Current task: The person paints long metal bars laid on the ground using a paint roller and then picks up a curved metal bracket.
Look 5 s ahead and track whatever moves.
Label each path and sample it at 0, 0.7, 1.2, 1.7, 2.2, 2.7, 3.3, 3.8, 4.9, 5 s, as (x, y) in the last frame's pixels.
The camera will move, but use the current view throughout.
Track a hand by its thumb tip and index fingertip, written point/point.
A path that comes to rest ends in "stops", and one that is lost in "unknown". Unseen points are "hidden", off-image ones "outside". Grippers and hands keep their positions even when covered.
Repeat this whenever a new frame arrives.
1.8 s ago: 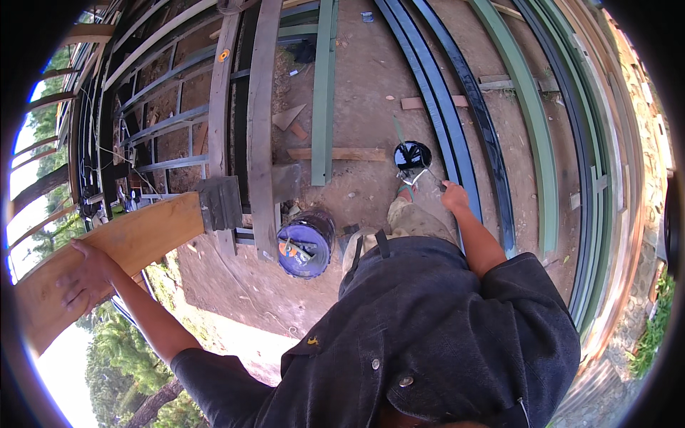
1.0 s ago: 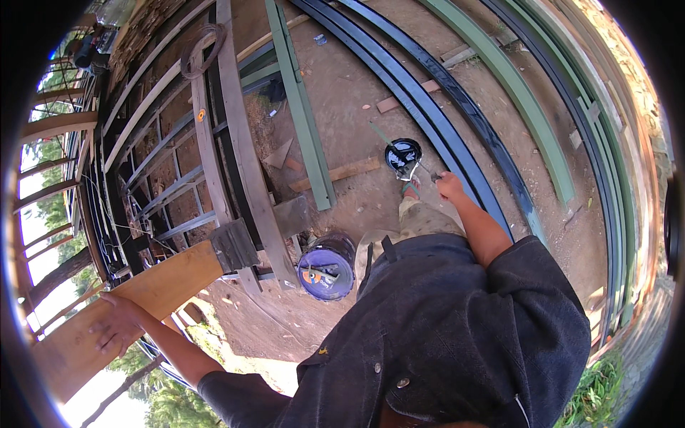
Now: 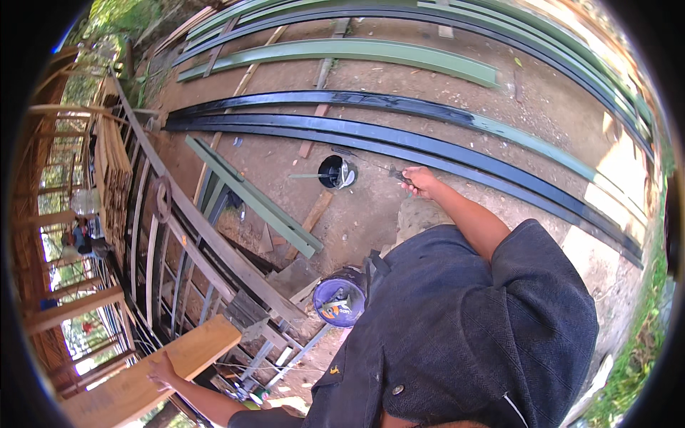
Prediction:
long-handled paint roller: (372, 164) (509, 148) (507, 152) (493, 143) (528, 170) (527, 170) (523, 152) (524, 159) (543, 174) (553, 177)
bunch of dry pine needles: hidden hidden hidden hidden hidden (532, 151) (544, 158) (546, 197) stops
left hand: (160, 352)/(146, 361) (479, 236)/(470, 225) (501, 229)/(495, 225) (497, 166)/(496, 163) (523, 147)/(516, 140) (522, 147)/(520, 144) (540, 156)/(539, 155) (547, 183)/(545, 180) (526, 197)/(523, 190) (515, 228)/(510, 222)
right hand: (401, 171)/(399, 172) (511, 175)/(515, 169) (527, 189)/(523, 176) (515, 180)/(508, 167) (539, 198)/(534, 183) (537, 199)/(534, 185) (536, 200)/(533, 185) (536, 200)/(533, 185) (566, 213)/(563, 199) (574, 214)/(571, 201)

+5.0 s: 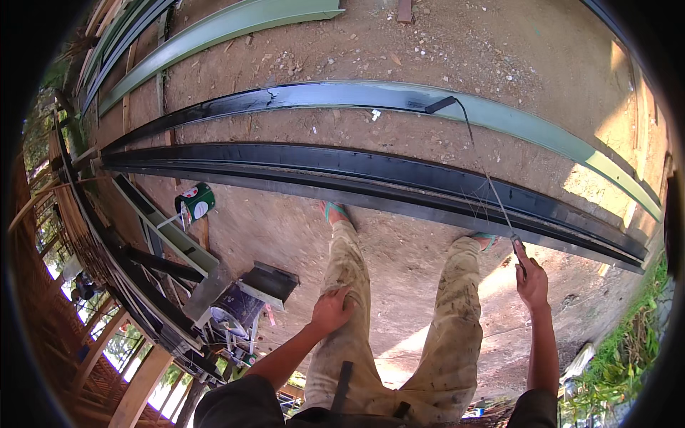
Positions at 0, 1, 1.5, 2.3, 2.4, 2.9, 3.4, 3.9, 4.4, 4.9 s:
long-handled paint roller: (487, 177) (475, 161) (434, 157) (291, 142) (271, 141) (323, 151) (314, 154) (425, 179) (449, 176) (452, 178)
left hand: (352, 297)/(350, 283) (348, 298)/(346, 295) (353, 297)/(350, 293) (348, 296)/(346, 290) (340, 294)/(339, 289) (322, 295)/(322, 289) (310, 300)/(310, 293) (290, 297)/(290, 291) (295, 310)/(297, 306) (292, 307)/(293, 303)
right hand: (516, 263)/(515, 239) (516, 248)/(515, 223) (481, 223)/(471, 198) (344, 194)/(331, 172) (319, 190)/(307, 169) (361, 217)/(351, 194) (350, 210)/(354, 185) (432, 256)/(444, 244) (442, 238)/(452, 233) (458, 238)/(466, 234)

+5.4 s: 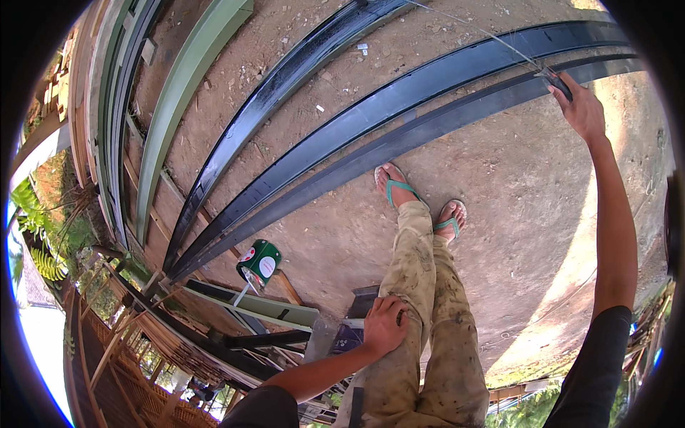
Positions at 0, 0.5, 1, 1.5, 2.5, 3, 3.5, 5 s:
long-handled paint roller: (484, 32) (433, 48) (402, 30) (321, 62) (392, 70) (294, 118) (254, 151) (289, 166)
left hand: (404, 313)/(405, 309) (402, 313)/(403, 308) (397, 307)/(396, 303) (400, 304)/(399, 300) (367, 326)/(365, 319) (350, 317)/(349, 308) (318, 309)/(319, 303) (299, 297)/(300, 296)
right hand: (544, 85)/(549, 74) (505, 94)/(515, 84) (499, 49)/(515, 49) (406, 58)/(420, 43) (473, 118)/(482, 105) (360, 133)/(370, 115) (290, 168)/(294, 149) (359, 203)/(344, 178)

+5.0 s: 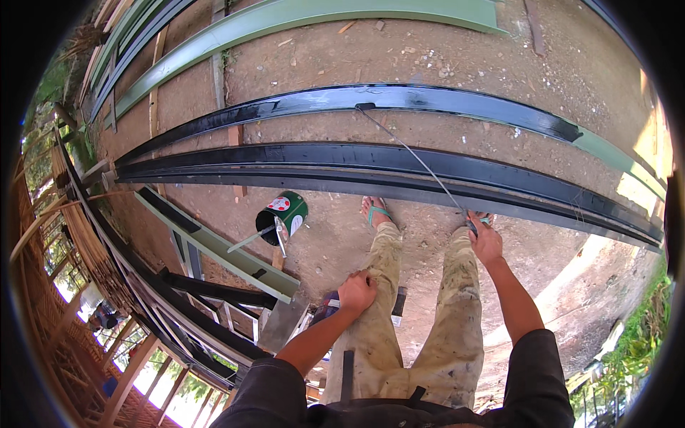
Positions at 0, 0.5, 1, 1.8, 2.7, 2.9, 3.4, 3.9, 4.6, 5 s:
long-handled paint roller: (422, 165) (562, 192) (577, 187) (579, 185) (371, 136) (384, 139) (321, 142) (283, 143) (275, 148) (272, 137)
left hand: (372, 281)/(368, 279) (397, 286)/(391, 284) (407, 290)/(401, 286) (409, 289)/(405, 289) (391, 283)/(388, 283) (385, 282)/(383, 280) (380, 275)/(379, 272) (339, 204)/(347, 206) (300, 175)/(310, 184) (294, 158)/(305, 168)
right hand: (470, 232)/(470, 210) (569, 264)/(571, 255) (600, 242)/(601, 240) (601, 243)/(605, 237) (422, 179)/(429, 165) (430, 184)/(438, 168) (368, 187)/(369, 162) (330, 188)/(322, 162) outside outside

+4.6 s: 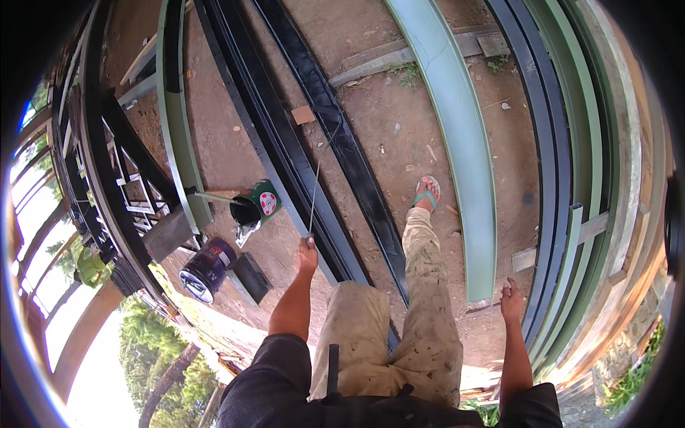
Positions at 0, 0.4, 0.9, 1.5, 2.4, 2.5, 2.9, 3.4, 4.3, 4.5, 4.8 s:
long-handled paint roller: (317, 180) (326, 178) (316, 162) (270, 28) outside (297, 7) (323, 40) (346, 67) (385, 169) (385, 151) (409, 212)
left hand: (310, 239)/(307, 241) (322, 233)/(317, 238) (319, 233)/(315, 243) (310, 21)/(321, 19) (370, 35)/(377, 45) (390, 43)/(398, 55) (396, 56)/(405, 67) (404, 35)/(411, 41) (418, 30)/(423, 31) (428, 42)/(433, 42) (435, 55)/(439, 53)
right hand: (503, 285)/(507, 277) (513, 309)/(513, 306) (534, 188)/(530, 188) outside outside outside outside outside/(333, 18) (404, 103)/(391, 102) (410, 86)/(394, 85) (430, 158)/(418, 153)

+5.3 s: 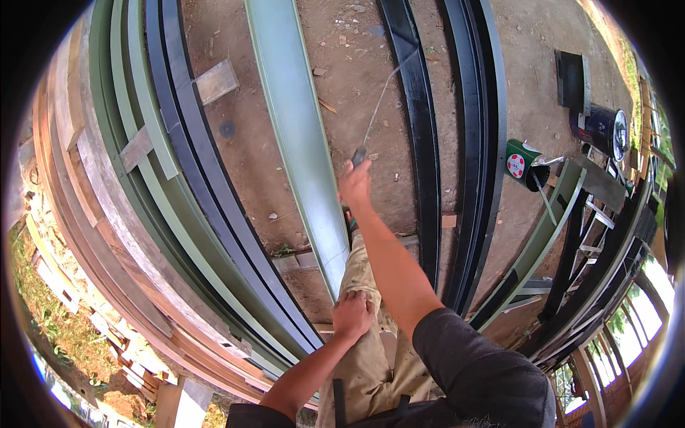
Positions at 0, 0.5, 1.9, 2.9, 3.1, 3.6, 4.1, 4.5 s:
long-handled paint roller: (379, 102) (378, 110) (347, 16) outside outside outside (434, 19) outside
left hand: (368, 301)/(363, 298) (362, 288)/(355, 286) (309, 182)/(316, 185) (335, 138)/(327, 132) (328, 133)/(321, 129) (318, 133)/(314, 129) (319, 136)/(317, 133) (320, 138)/(317, 135)
right hand: (348, 161)/(357, 167) (337, 170)/(345, 178) (291, 15)/(277, 27) outside/(287, 2) outside outside (479, 76)/(481, 90) outside

